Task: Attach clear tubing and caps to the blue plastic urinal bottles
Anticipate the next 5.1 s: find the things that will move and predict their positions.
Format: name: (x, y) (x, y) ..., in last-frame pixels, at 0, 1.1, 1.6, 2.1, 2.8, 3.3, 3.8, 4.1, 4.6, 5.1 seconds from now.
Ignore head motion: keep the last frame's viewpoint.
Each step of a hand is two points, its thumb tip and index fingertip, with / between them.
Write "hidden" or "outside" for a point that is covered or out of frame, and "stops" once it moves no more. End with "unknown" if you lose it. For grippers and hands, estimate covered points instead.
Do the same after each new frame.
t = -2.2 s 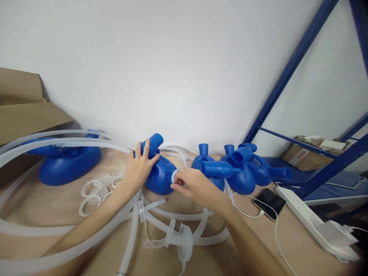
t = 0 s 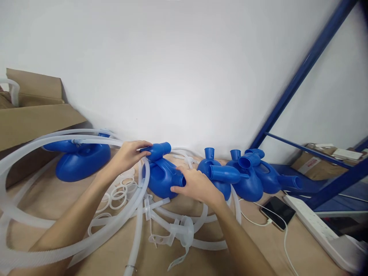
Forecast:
blue urinal bottle with funnel attached: (162, 176) (142, 141) (137, 149) (138, 149) stops
blue urinal bottle: (83, 161) (83, 161) (83, 161) (83, 161) (89, 161) (90, 161) (99, 148) (101, 142) (111, 132) (109, 128)
clear corrugated tube with cap: (63, 138) (63, 138) outside (91, 164) (91, 164) (91, 164) (93, 161) (99, 160) (107, 157) (108, 156)
left hand: (152, 150)/(153, 147) (136, 164)/(137, 157) (117, 151)/(117, 151) (81, 143)/(83, 144) (87, 145)/(71, 147) (92, 148)/(84, 151) (100, 139)/(90, 139) (103, 137)/(93, 136) (104, 135)/(96, 133) (103, 135)/(95, 130)
right hand: (172, 185)/(173, 167) (155, 142)/(155, 137) (148, 144)/(150, 141) (152, 143)/(156, 134) (177, 185)/(176, 168) (184, 186)/(181, 167) (150, 205)/(153, 179) (154, 201)/(152, 175) (144, 181)/(150, 161) (148, 132)/(149, 122)

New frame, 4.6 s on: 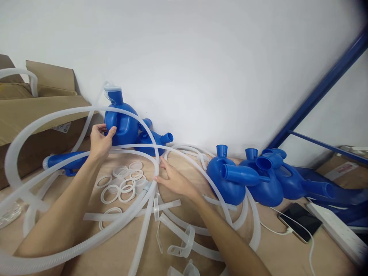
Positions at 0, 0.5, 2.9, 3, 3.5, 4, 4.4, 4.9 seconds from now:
blue urinal bottle: (121, 124) (120, 120) (159, 142) (157, 150) (150, 148) (151, 150) (146, 149) (145, 149)
clear corrugated tube with cap: (118, 150) (119, 148) (164, 176) (168, 177) (171, 176) (171, 177) (169, 175) (168, 177)
left hand: (114, 127)/(108, 125) (114, 128)/(106, 122) (121, 127)/(122, 123) (136, 129)/(139, 125) (148, 145)/(152, 140) (146, 147)/(150, 140) (143, 146)/(145, 141) (143, 145)/(146, 140)
right hand: (154, 177)/(160, 156) (158, 125)/(160, 115) (190, 116)/(201, 102) (190, 123)/(200, 114) (178, 147)/(181, 132) (177, 146)/(178, 147) (180, 158)/(179, 142) (183, 159)/(176, 142)

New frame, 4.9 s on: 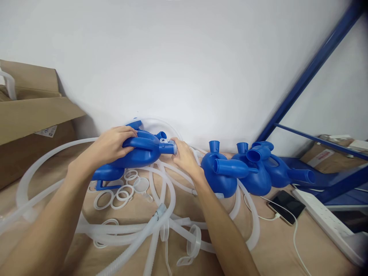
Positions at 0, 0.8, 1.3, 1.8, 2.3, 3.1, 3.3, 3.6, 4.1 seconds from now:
blue urinal bottle: (137, 149) (136, 151) (136, 150) (134, 149) (133, 149) (124, 138) (118, 135) (126, 141) (124, 134)
clear corrugated tube with cap: (163, 175) (162, 178) (163, 178) (163, 179) (163, 180) (159, 186) (158, 187) (161, 190) (161, 190)
white plastic ring: hidden hidden hidden hidden hidden (166, 135) (166, 135) (166, 144) (171, 146)
left hand: (134, 145)/(138, 139) (132, 143)/(136, 140) (132, 143)/(136, 140) (130, 141)/(134, 139) (128, 139)/(132, 138) (114, 131)/(120, 129) (106, 129)/(113, 125) (110, 131)/(122, 128) (105, 128)/(118, 124)
right hand: (176, 156)/(168, 140) (175, 158)/(166, 144) (174, 157)/(166, 142) (174, 157)/(165, 141) (166, 156)/(164, 140) (185, 134)/(182, 135) (178, 165)/(173, 154) (170, 163)/(167, 150) (169, 143)/(174, 154)

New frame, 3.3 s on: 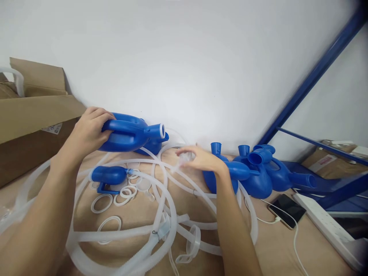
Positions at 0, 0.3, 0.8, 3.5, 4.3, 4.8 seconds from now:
blue urinal bottle: (123, 133) (131, 139) (130, 133) (184, 162) stops
blue funnel attachment with handle: (109, 176) (109, 176) (109, 176) hidden (142, 143) (141, 140)
clear corrugated tube with cap: (161, 186) (164, 188) (164, 188) (164, 188) (187, 191) (196, 195)
white plastic ring: (162, 131) (169, 144) (173, 146) (149, 215) stops
left hand: (111, 127)/(117, 124) (115, 129)/(126, 127) (111, 126)/(123, 123) unknown
right hand: (180, 165)/(175, 154) (172, 162)/(169, 149) (172, 143)/(176, 154) (177, 141)/(176, 142) (153, 153)/(154, 137) (160, 151)/(158, 135)

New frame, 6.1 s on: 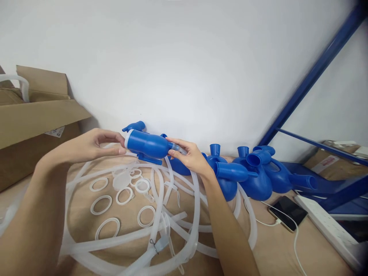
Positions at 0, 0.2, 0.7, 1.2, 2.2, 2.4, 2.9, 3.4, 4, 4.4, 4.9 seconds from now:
blue funnel attachment with handle: (147, 145) (147, 146) (143, 151) (147, 148) (129, 156) (130, 153) (135, 150) (137, 146) (139, 146) stops
clear corrugated tube with cap: (197, 195) (196, 195) (197, 199) (199, 198) (195, 213) (196, 212) (195, 206) (197, 205) (198, 206) (198, 218) (197, 226)
white plastic ring: hidden (127, 140) (121, 144) (123, 193) stops
right hand: (167, 152)/(163, 138) (166, 153)/(163, 140) (166, 158)/(160, 143) (166, 155)/(163, 141) (160, 155)/(151, 148) (153, 158)/(150, 148) (157, 163)/(154, 134) (163, 152)/(154, 142) (157, 153)/(157, 141) (148, 158)/(153, 139) (154, 150)/(173, 156)

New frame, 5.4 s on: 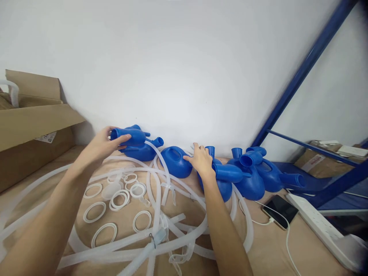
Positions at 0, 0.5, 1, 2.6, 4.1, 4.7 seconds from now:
blue urinal bottle: (176, 162) (173, 159) (177, 156) (139, 169) (80, 155) (76, 152)
blue funnel attachment with handle: (129, 137) (159, 145) (165, 144) (86, 133) stops
clear corrugated tube with cap: (204, 215) (204, 218) (209, 220) (191, 206) (145, 149) (155, 130)
left hand: (132, 134)/(124, 131) (160, 148)/(152, 145) (162, 164)/(155, 135) (138, 153)/(140, 150) (85, 141)/(74, 138) (123, 181)/(127, 185)
right hand: (185, 156)/(194, 145) (182, 152)/(183, 136) (186, 147)/(183, 126) (165, 148)/(165, 142) (169, 163)/(164, 150) (198, 144)/(200, 134)

